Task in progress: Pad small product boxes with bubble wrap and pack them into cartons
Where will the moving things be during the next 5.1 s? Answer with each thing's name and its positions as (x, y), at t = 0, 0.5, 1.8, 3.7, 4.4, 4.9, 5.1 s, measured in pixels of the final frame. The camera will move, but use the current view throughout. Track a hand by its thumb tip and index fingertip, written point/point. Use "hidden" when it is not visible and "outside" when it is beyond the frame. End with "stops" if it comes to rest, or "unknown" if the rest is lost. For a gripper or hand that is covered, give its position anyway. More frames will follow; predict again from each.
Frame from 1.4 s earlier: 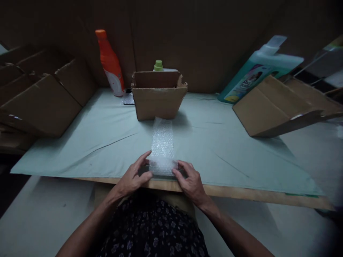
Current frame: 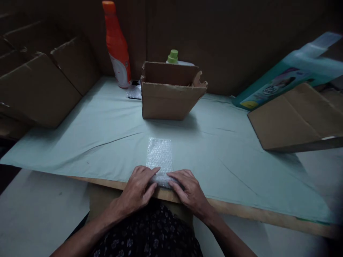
long bubble wrap strip: (160, 164) (156, 167) (188, 163) (149, 85) stops
cardboard box of red packets: (170, 93) (170, 93) (174, 92) (167, 130) (172, 129) (98, 103) (91, 91)
left hand: (155, 182)/(161, 168) (152, 175)/(155, 160) (158, 91)/(163, 85) (132, 150)/(120, 128) (147, 157)/(134, 138) (103, 138)/(82, 123) (107, 121)/(84, 108)
right hand: (171, 179)/(167, 173) (167, 173)/(161, 166) (195, 156)/(191, 154) (217, 141)/(217, 134) (189, 147)/(189, 146) (123, 102)/(124, 86) (113, 110)/(114, 97)

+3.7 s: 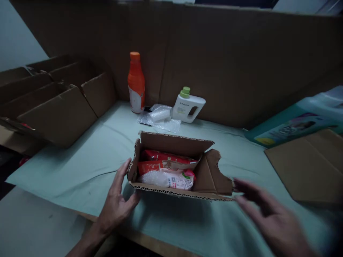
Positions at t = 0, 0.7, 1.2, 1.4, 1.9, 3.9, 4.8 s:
cardboard box of red packets: (178, 171) (183, 169) (113, 130) (108, 118) (110, 104) (108, 97) (108, 97)
cardboard box of white and purple packs: (310, 166) (310, 166) (310, 166) hidden hidden (190, 176) (198, 140)
left hand: (137, 187)/(129, 162) (153, 199)/(141, 172) (109, 166)/(91, 149) (115, 148)/(96, 134) (122, 126)/(106, 120) (155, 188)/(148, 168) (146, 132)/(151, 125)
right hand: (236, 193)/(234, 181) (200, 191)/(200, 188) (134, 130)/(136, 115) (122, 135)/(126, 122) (121, 137)/(119, 127) (289, 222)/(273, 200) (207, 165)/(206, 166)

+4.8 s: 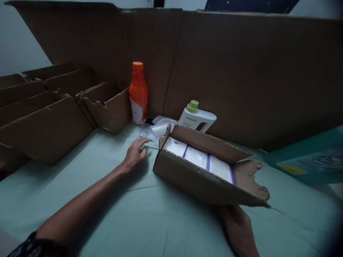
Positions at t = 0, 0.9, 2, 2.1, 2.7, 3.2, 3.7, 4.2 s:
long bubble wrap strip: (158, 131) (98, 244) (172, 238) (169, 238) (170, 232) (170, 232) (173, 237) (138, 256)
cardboard box of white and purple packs: (206, 168) (195, 175) (195, 175) (195, 175) (179, 162) stops
left hand: (145, 150)/(151, 143) (93, 228)/(92, 228) (133, 220)/(137, 207) (140, 207)/(145, 186) (147, 177)/(145, 154) (141, 250)/(150, 223) outside/(139, 235) (130, 249)/(133, 213)
right hand: (218, 201)/(216, 199) (230, 224)/(226, 212) outside/(240, 243) outside/(247, 238) (194, 188)/(199, 174) (157, 241)/(157, 214) outside outside/(159, 231)

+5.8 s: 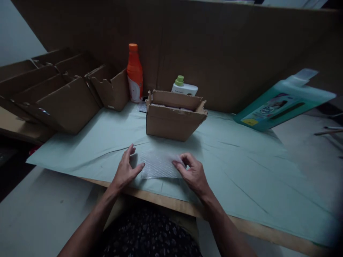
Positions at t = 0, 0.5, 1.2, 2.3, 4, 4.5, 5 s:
long bubble wrap strip: (159, 166) (173, 159) (177, 111) (86, 103) stops
cardboard box of white and purple packs: (174, 116) (174, 116) (174, 116) (174, 116) (95, 114) (90, 110) (90, 110)
left hand: (144, 162)/(134, 145) (154, 157)/(156, 153) (163, 110)/(164, 107) (151, 127)/(142, 111) unknown
right hand: (175, 161)/(178, 164) (195, 153)/(195, 151) (191, 111)/(192, 112) (196, 131)/(200, 119) (121, 126)/(120, 113) (119, 134)/(116, 130) (143, 148)/(140, 145)

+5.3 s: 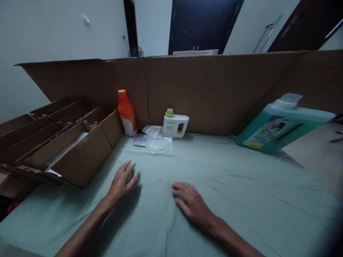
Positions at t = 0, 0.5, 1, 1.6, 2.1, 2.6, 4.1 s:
bunch of bubble wrap pieces: (154, 139) (154, 139) (156, 138) (166, 144) stops
black smartphone: (140, 137) (140, 137) (140, 137) (140, 137) (140, 137) hidden (137, 157)
left hand: (134, 176)/(134, 165) (147, 170)/(148, 162) (148, 169)/(148, 162) (147, 169)/(148, 162) (147, 169)/(148, 164) (145, 169)/(148, 164) (130, 155)/(131, 153)
right hand: (177, 198)/(169, 194) (157, 149)/(153, 147) (142, 142)/(142, 140) (169, 149)/(165, 149) (143, 138)/(145, 138) unknown

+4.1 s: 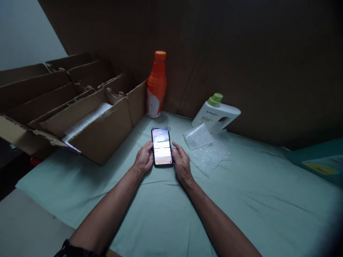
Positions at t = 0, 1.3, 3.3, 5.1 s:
long bubble wrap strip: (87, 122) (87, 122) (87, 122) (281, 137)
cardboard box of white and purple packs: (92, 128) (92, 128) (202, 185) (206, 180)
black smartphone: (162, 147) (162, 120) (166, 121) (166, 121)
left hand: (154, 142)/(156, 140) (156, 138)/(154, 136) (155, 210)/(149, 176) (160, 191)/(157, 172)
right hand: (171, 148)/(169, 143) (165, 128)/(166, 125) (218, 217)/(220, 206) (327, 181)/(304, 176)

